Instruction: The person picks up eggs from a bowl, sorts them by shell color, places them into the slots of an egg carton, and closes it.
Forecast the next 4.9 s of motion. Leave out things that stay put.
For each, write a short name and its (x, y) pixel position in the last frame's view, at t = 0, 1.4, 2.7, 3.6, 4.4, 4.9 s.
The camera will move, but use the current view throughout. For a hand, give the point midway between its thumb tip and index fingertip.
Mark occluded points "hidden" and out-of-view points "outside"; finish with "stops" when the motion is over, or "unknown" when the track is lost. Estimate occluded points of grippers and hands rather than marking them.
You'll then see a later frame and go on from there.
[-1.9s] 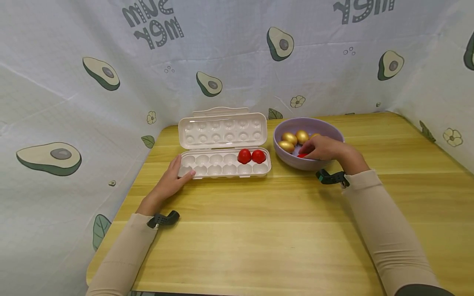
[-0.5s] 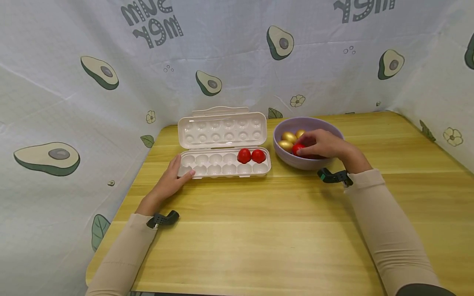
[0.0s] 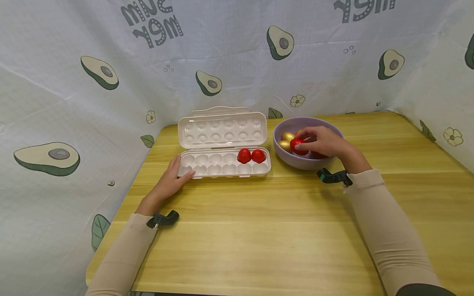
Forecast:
red egg: (298, 146) (292, 139) (276, 139) (256, 138) (240, 140) (236, 141)
right hand: (306, 144) (302, 136) (285, 137) (266, 134) (249, 136) (245, 137)

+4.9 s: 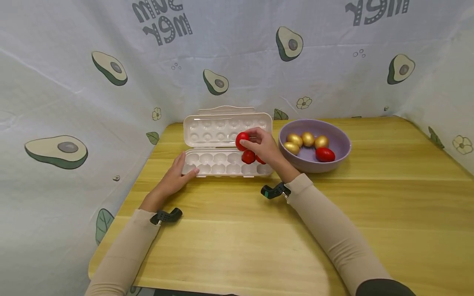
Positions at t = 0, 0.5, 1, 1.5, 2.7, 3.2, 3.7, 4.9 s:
red egg: (242, 141) (238, 142) (236, 143) (237, 144) (234, 150) (234, 153) stops
right hand: (251, 137) (247, 138) (244, 139) (245, 140) (241, 148) (241, 151) (242, 152) (251, 144)

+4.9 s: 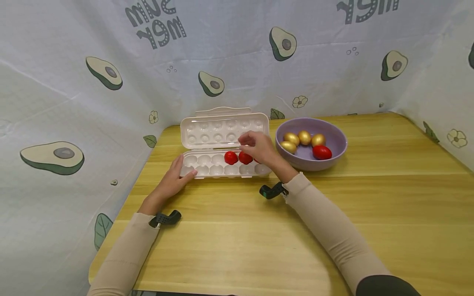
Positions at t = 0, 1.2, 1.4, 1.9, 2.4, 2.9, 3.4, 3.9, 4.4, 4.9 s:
right hand: (248, 144) (284, 131) (292, 131) (312, 129) (320, 136) (325, 139) (325, 145) (324, 148) (323, 152) (323, 153)

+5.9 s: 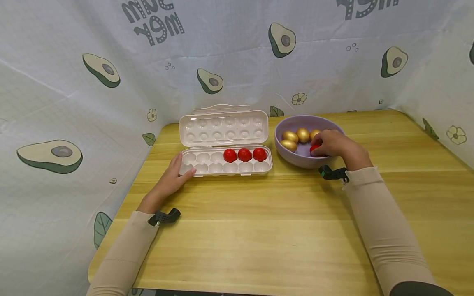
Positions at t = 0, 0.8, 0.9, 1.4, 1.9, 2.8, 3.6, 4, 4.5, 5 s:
red egg: (316, 149) (313, 147) (312, 147) (309, 145) (306, 143) (301, 136) (291, 132) (285, 133) (274, 134) (264, 135)
right hand: (322, 150) (318, 148) (318, 148) (314, 145) (313, 141) (308, 134) (299, 129) (292, 130) (283, 130) (272, 130)

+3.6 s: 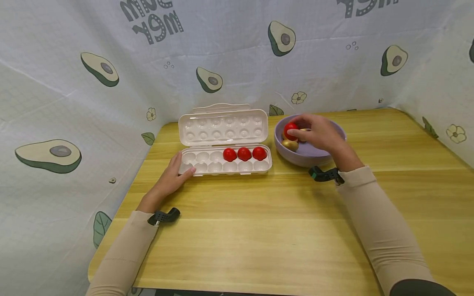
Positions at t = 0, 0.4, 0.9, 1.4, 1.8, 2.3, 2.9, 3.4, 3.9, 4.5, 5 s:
red egg: (291, 131) (285, 132) (274, 133) (264, 134) (251, 134) (232, 135) (217, 139) (215, 145) (215, 148) (215, 151) (216, 152)
right hand: (299, 128) (292, 129) (283, 129) (272, 129) (261, 129) (240, 131) (224, 134) (221, 142) (221, 146) (220, 150) (221, 152)

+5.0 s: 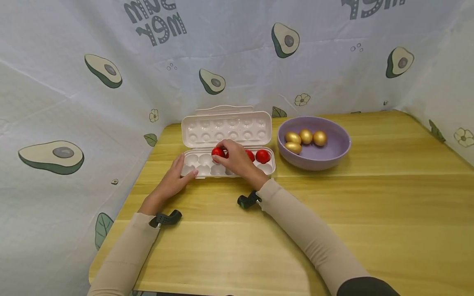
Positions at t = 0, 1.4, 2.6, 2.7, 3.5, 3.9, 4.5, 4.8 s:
right hand: (223, 153) (224, 150) (263, 134) (268, 133) (292, 129) (301, 125) (304, 130) (303, 133)

